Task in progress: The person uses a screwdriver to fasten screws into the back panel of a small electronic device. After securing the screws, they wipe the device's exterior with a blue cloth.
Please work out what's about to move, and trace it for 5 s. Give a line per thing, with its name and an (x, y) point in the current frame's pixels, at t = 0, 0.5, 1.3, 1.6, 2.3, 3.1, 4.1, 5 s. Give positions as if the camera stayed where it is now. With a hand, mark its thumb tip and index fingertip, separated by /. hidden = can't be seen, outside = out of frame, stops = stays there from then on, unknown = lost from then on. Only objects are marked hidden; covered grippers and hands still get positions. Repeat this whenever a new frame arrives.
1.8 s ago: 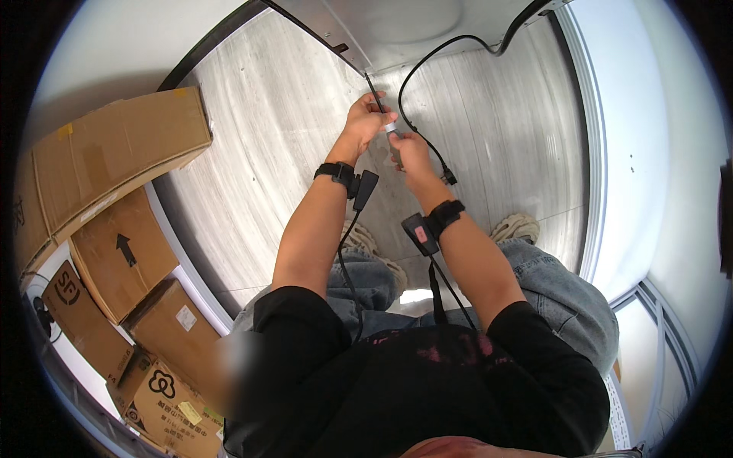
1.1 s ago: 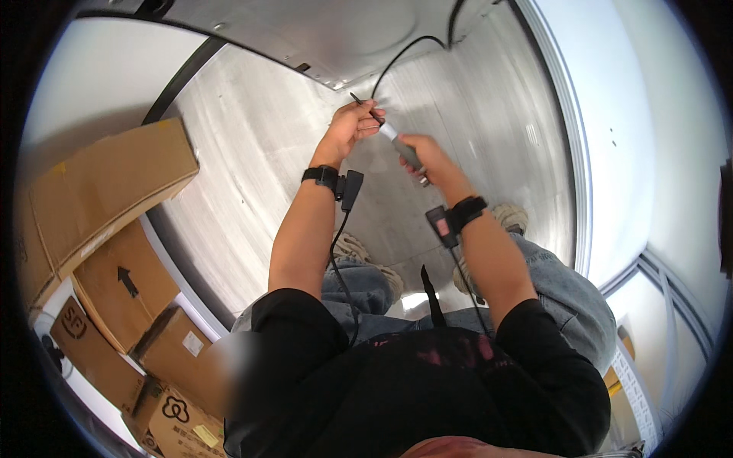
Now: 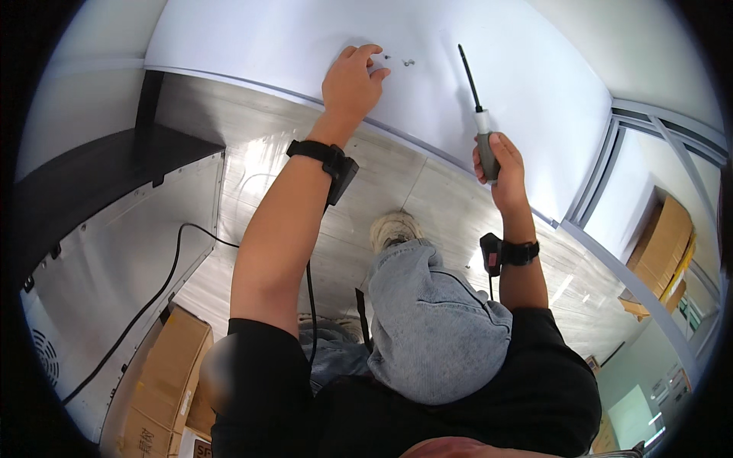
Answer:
gray-handled screwdriver: (482, 119) (420, 121) (283, 201) (280, 199) (275, 198) (280, 190) (275, 187) (274, 185)
small screw: (387, 56) (298, 130) (222, 219) (223, 216) (240, 211) hidden hidden hidden
left hand: (383, 70)/(379, 54) (350, 80)/(350, 79) (228, 216)/(234, 210) (228, 212)/(236, 206) (244, 204)/(251, 202) (238, 176)/(238, 174) (238, 174)/(237, 171) (253, 178)/(259, 172)
right hand: (496, 134)/(478, 142) (437, 135)/(434, 140) (297, 202)/(302, 198) (293, 200)/(299, 195) (294, 199)/(288, 184) (292, 200)/(301, 190) (287, 193)/(296, 191) (289, 187)/(297, 186)

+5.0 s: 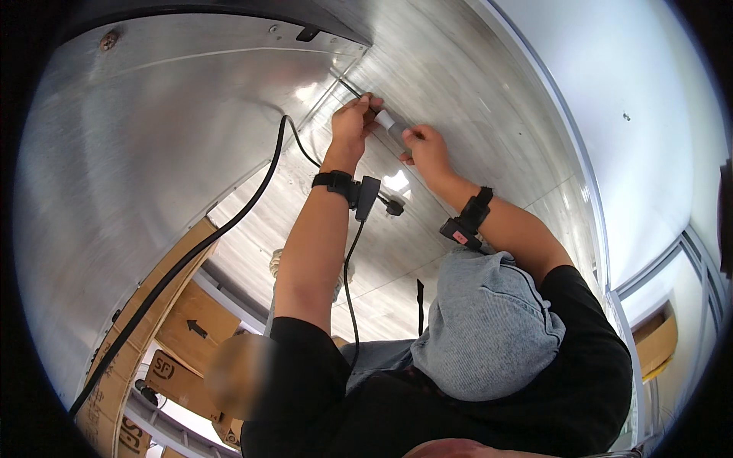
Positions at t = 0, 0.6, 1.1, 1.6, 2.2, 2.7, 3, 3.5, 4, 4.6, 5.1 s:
gray-handled screwdriver: (384, 118) (383, 115) (379, 117) (380, 115) (381, 114) (377, 119) (375, 120) (375, 118) (374, 119) (374, 116) (414, 121)
left hand: (362, 98)/(372, 96) (380, 106)/(379, 96) (383, 117)/(380, 101) (383, 114)/(380, 100) (380, 121)/(376, 108) (380, 121)/(379, 117) (379, 115)/(373, 116) (380, 116)/(380, 106) (346, 102)/(334, 87) (344, 107)/(333, 87) (359, 123)/(348, 100)
right hand: (402, 130)/(406, 132) (409, 126)/(401, 147) (409, 130)/(402, 141) (412, 123)/(401, 139) (403, 129)/(401, 140) (401, 133)/(395, 145) (391, 136)/(395, 139) (393, 129)/(396, 138) (383, 132)/(387, 140) (400, 119)/(386, 141) (428, 137)/(425, 145)

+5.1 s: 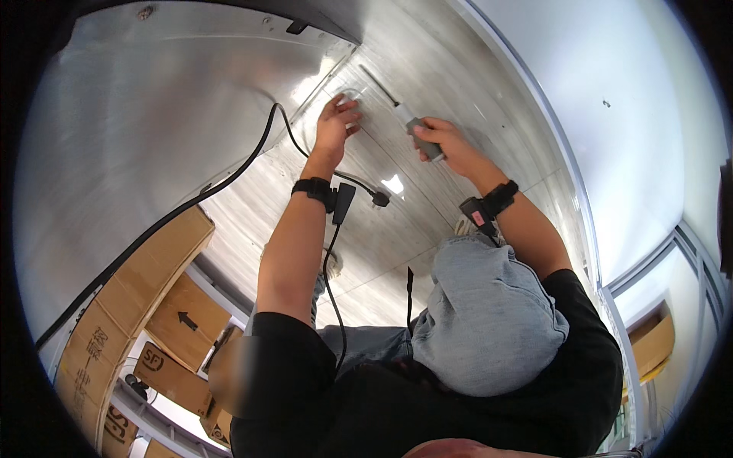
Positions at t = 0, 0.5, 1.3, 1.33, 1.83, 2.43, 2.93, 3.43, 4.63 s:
gray-handled screwdriver: (403, 112) (558, 134) (563, 148) (557, 144) (463, 117) (376, 130) (336, 161) (330, 159) (327, 153)
small screw: (605, 103) (605, 103) (565, 77) (554, 73) (381, 80) (335, 125) hidden hidden hidden
left hand: (352, 115)/(343, 95) (550, 98)/(553, 83) (553, 59)/(558, 65) (538, 57)/(546, 63) (369, 77)/(382, 76) (329, 125)/(338, 120) (301, 125)/(295, 123) (295, 119)/(298, 116) (298, 115)/(298, 113)
right hand: (416, 126)/(413, 135) (562, 160)/(546, 152) (565, 176)/(561, 161) (560, 173)/(557, 157) (483, 144)/(482, 124) (404, 139)/(403, 116) (348, 181)/(353, 166) (338, 179)/(345, 165) (335, 169)/(341, 159)

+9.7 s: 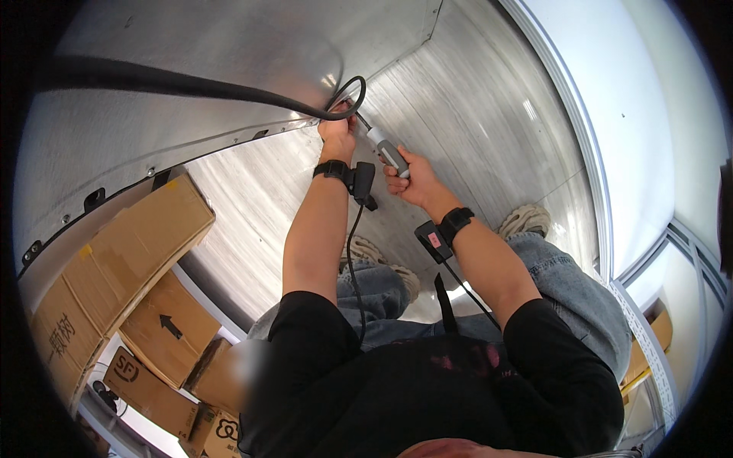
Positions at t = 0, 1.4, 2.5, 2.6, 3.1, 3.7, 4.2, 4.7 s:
gray-handled screwdriver: (376, 136) (449, 96) hidden hidden hidden hidden hidden hidden
left hand: (344, 106)/(344, 102) (409, 71)/(413, 66) unknown
right hand: (400, 146)/(384, 160) (444, 91)/(437, 100) unknown

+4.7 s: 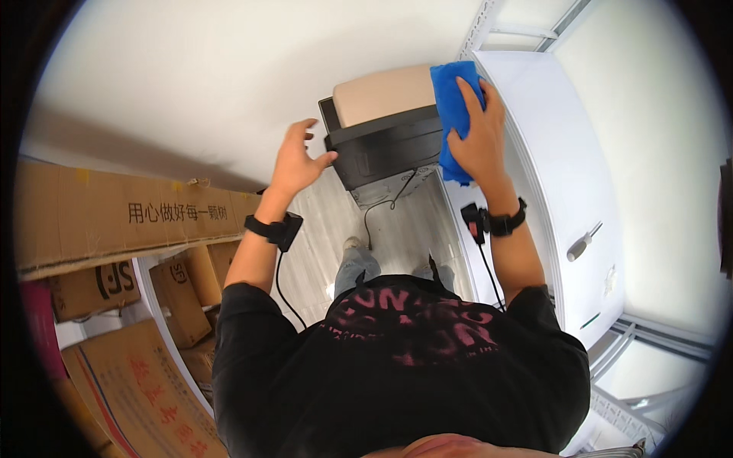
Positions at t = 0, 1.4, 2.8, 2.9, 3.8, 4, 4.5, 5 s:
blue cloth: (458, 118) (444, 122) (443, 102) (440, 101) (417, 91) (355, 106) (445, 90) (365, 108)
left hand: (333, 154)/(321, 124) (342, 166)/(344, 146) (361, 143)/(343, 115) (363, 144)/(343, 115) (365, 144)/(344, 116) (362, 151)/(351, 122) (363, 145)/(345, 117) (356, 148)/(356, 131)
right hand: (462, 133)/(459, 89) (456, 138)/(438, 108) (436, 108)/(443, 74) (435, 106)/(437, 76) (417, 94)/(404, 72) (358, 125)/(339, 106) (444, 93)/(433, 68) (367, 129)/(347, 105)

